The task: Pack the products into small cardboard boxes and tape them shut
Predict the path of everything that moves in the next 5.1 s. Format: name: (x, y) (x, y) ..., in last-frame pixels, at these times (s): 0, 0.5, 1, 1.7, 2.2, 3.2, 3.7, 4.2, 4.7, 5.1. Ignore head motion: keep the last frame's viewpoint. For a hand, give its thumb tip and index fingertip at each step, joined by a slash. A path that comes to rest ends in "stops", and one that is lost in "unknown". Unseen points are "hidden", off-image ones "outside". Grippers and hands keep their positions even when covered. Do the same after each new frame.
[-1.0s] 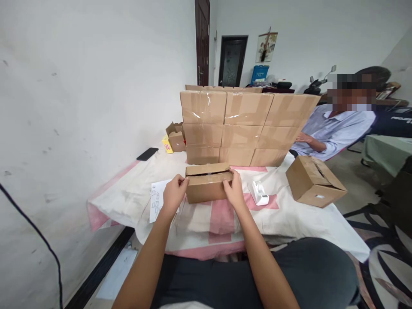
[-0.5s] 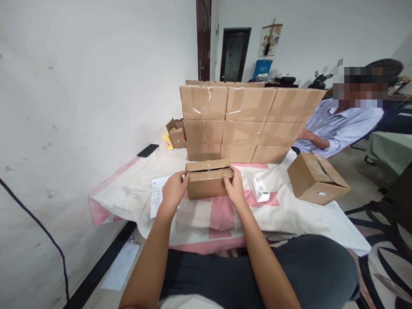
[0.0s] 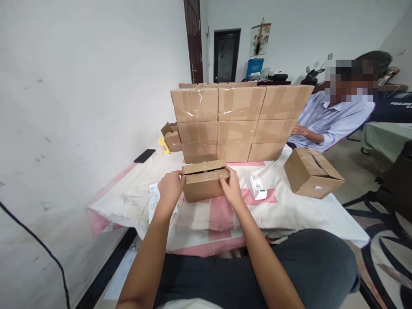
left hand: (183, 176)/(183, 176) (184, 177)/(184, 174) (184, 176)/(184, 179) (184, 179)/(183, 180) (187, 179)/(186, 181) (201, 170)/(199, 171) (192, 167)/(190, 166) (188, 174)/(183, 175) (192, 176)/(180, 165) (184, 177)/(178, 168)
right hand: (222, 175)/(224, 167) (222, 176)/(224, 167) (222, 175)/(223, 169) (222, 175)/(222, 166) (222, 175)/(222, 165) (222, 173)/(225, 163) (223, 173)/(226, 163) (224, 165)/(225, 157) (221, 163)/(223, 155) (240, 163)/(244, 157)

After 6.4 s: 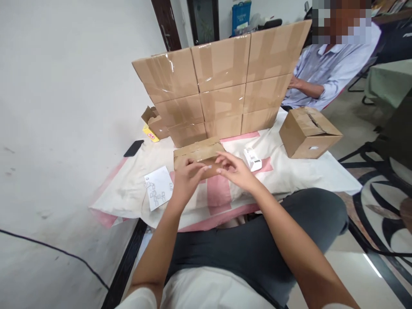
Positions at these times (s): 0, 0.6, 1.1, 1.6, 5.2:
small brown cardboard box: (200, 157) (207, 158) (204, 163) (202, 162) (293, 109)
left hand: (202, 166)/(203, 168) (208, 150)/(205, 149) (197, 155)/(200, 148) (194, 151)/(200, 150) unknown
right hand: (218, 168)/(215, 156) (235, 157)/(230, 159) (220, 171)/(219, 172) (218, 174)/(217, 176) unknown

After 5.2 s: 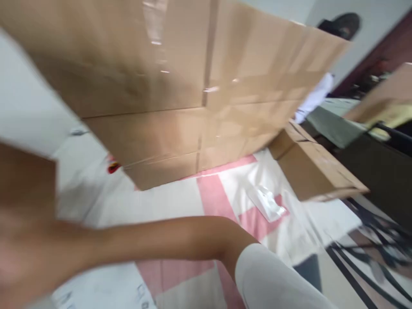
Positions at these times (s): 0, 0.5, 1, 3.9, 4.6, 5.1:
small cardboard box with notched flaps: hidden (186, 289) (220, 292) outside outside (219, 304)
yellow product packet: hidden hidden (207, 209) outside stops

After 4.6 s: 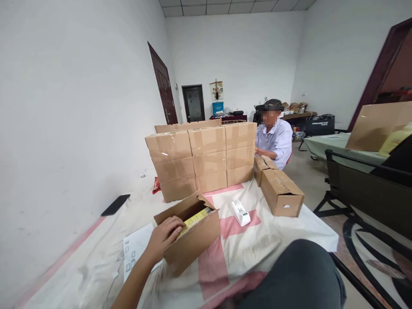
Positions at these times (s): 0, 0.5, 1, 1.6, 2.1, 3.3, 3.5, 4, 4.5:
small cardboard box with notched flaps: (189, 232) (185, 234) (191, 228) (199, 233) (202, 234) (198, 221) (190, 224) stops
left hand: (183, 226)/(185, 230) (174, 236)/(181, 235) (163, 236)/(167, 240) (178, 231)/(175, 204) (190, 238)/(194, 228) (193, 229)/(193, 216) (223, 251)/(228, 244) (248, 230)/(235, 204) (248, 222)/(234, 199)

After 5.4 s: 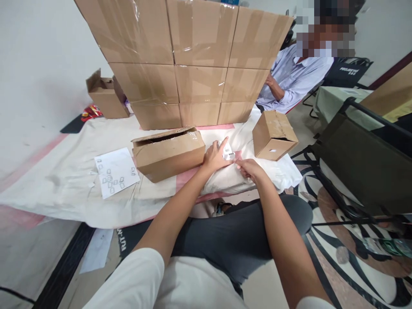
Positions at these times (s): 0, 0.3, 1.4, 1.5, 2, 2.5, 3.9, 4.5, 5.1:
strip of clear tape: (234, 160) (234, 162) (228, 151) (228, 151) (229, 150) (230, 149) (216, 147) (105, 135) (146, 132)
left hand: (234, 161)/(226, 138) (231, 160)/(224, 137) (235, 159)/(223, 137) (234, 159)/(224, 138) (232, 159)/(225, 143) (232, 159)/(224, 141) (214, 149)/(223, 141) (122, 144)/(121, 131) (152, 147)/(158, 125)
right hand: (233, 161)/(239, 166) (230, 166)/(238, 168) (242, 133)/(239, 147) (241, 133)/(239, 147) (241, 131)/(237, 146) (239, 133)/(236, 146) (222, 142)/(224, 159) (160, 159)/(168, 137) (161, 161)/(167, 137)

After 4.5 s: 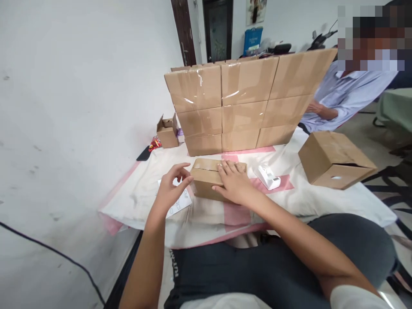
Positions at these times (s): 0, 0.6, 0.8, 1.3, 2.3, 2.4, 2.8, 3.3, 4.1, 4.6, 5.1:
small cardboard box with notched flaps: (216, 179) (217, 177) (216, 177) (216, 176) (215, 176) (215, 176) (213, 177) (220, 170) stops
strip of clear tape: (189, 173) (211, 164) (213, 162) (213, 160) (215, 166) stops
left hand: (191, 176)/(189, 165) (207, 175)/(210, 156) (209, 169)/(210, 154) (207, 164)/(207, 153) (208, 176)/(211, 157) (208, 176)/(209, 155) (208, 167)/(207, 159) (179, 184)/(179, 180) (181, 195)/(182, 195) (182, 195)/(184, 193) (182, 192)/(181, 195)
right hand: (212, 186)/(218, 165) (213, 187)/(217, 166) (213, 187)/(216, 166) (213, 188)/(216, 165) (214, 188)/(215, 166) (214, 188)/(214, 166) (214, 187)/(215, 166) (218, 176)/(221, 161) (225, 175)/(225, 168) (224, 177)/(222, 170) (220, 182)/(220, 174)

